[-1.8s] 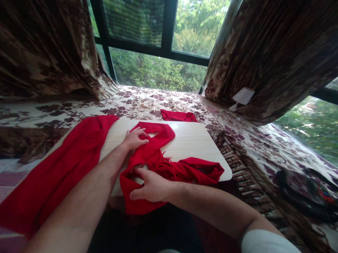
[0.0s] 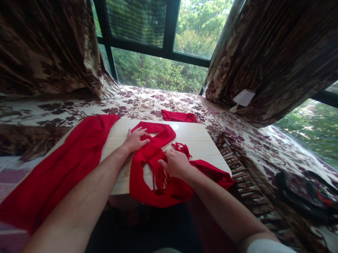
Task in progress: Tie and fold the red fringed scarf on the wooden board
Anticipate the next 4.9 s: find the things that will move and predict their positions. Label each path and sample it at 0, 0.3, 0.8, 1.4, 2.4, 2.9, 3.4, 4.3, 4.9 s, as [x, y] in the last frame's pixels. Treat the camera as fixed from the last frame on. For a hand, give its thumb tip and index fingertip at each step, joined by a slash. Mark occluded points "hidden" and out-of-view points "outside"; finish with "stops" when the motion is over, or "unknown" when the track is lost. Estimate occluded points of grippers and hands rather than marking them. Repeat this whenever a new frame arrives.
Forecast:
red fringed scarf: [153, 150] [156, 145] [154, 148] [146, 156] [153, 148] [157, 147] [159, 148] [160, 149] [167, 149]
left hand: [149, 140]/[150, 137] [154, 150]/[158, 144] [152, 159]/[157, 151] [149, 141]/[150, 143] [142, 131]/[143, 133] [149, 158]/[153, 158] [149, 165]/[157, 159] [152, 167]/[159, 163] [157, 169]/[158, 162]
right hand: [160, 160]/[166, 156] [149, 168]/[160, 155] [154, 154]/[152, 150] [140, 182]/[146, 165] [169, 156]/[165, 152] [169, 151]/[167, 151] [170, 152]/[169, 149] [203, 133]/[201, 129] [214, 121]/[213, 119]

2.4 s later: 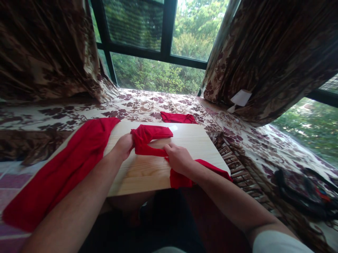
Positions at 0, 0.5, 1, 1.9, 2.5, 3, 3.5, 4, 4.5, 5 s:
red fringed scarf: [153, 149] [157, 148] [158, 149] [160, 150] [166, 150] [161, 146] [150, 153] [143, 152] [150, 149] [153, 148]
left hand: [142, 133]/[143, 135] [149, 159]/[153, 158] [150, 165]/[157, 160] [153, 168]/[159, 163] [158, 170]/[159, 163] [145, 179]/[166, 165] [151, 176]/[161, 171] [147, 180]/[151, 180] [140, 154]/[143, 153] [137, 142]/[137, 139]
right hand: [169, 156]/[165, 153] [168, 151]/[167, 151] [169, 152]/[168, 150] [201, 133]/[199, 129] [212, 122]/[211, 119] [178, 112]/[180, 109] [136, 123]/[135, 117] [124, 128]/[124, 125] [139, 135]/[136, 125] [165, 138]/[166, 128]

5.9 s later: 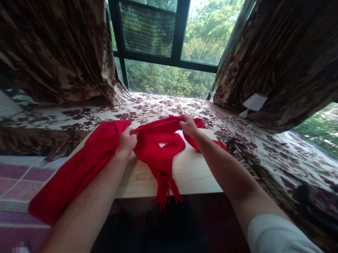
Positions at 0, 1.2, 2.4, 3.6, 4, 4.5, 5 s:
left hand: [138, 132]/[138, 131] [141, 132]/[149, 130] [144, 136]/[149, 132] [149, 139]/[154, 136] [144, 134]/[146, 124] [145, 137]/[136, 127] [146, 136]/[139, 130]

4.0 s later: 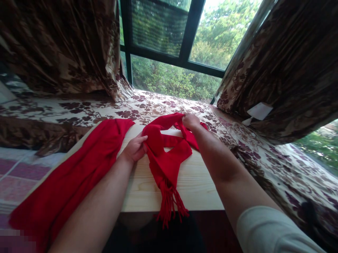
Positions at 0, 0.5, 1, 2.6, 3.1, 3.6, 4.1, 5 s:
left hand: [150, 137]/[152, 127] [150, 140]/[141, 129] [151, 140]/[144, 131] [150, 138]/[149, 128] [149, 136]/[148, 126] [153, 139]/[148, 130] [163, 147]/[160, 137] [163, 148]/[159, 138]

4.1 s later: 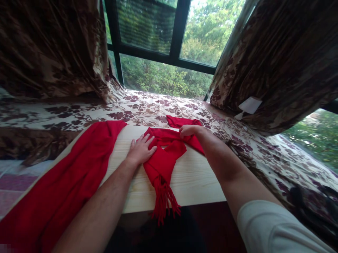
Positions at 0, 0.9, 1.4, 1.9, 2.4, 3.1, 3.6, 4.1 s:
red fringed scarf: [165, 153] [167, 153] [168, 154] [168, 154] [171, 153] [168, 161] [170, 160] [171, 152]
right hand: [182, 137]/[181, 136] [197, 139]/[197, 141] [209, 141]/[206, 140] [216, 147]/[218, 149] [204, 167]/[199, 164] [169, 183]/[167, 174] [181, 174]/[180, 162] [215, 155]/[207, 159]

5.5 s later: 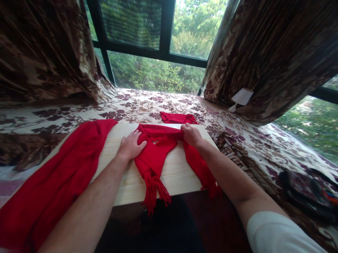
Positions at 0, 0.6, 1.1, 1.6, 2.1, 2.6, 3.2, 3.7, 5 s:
red fringed scarf: [162, 148] [161, 148] [161, 148] [161, 148] [162, 147] [162, 147] [167, 130] [173, 140] [174, 145]
right hand: [185, 132]/[182, 131] [181, 141]/[180, 137] [179, 126]/[181, 134] [180, 128]/[182, 129] [190, 139]/[193, 138] [177, 134]/[180, 134] [188, 118]/[184, 114] [184, 129]/[182, 129] [185, 142]/[181, 129]

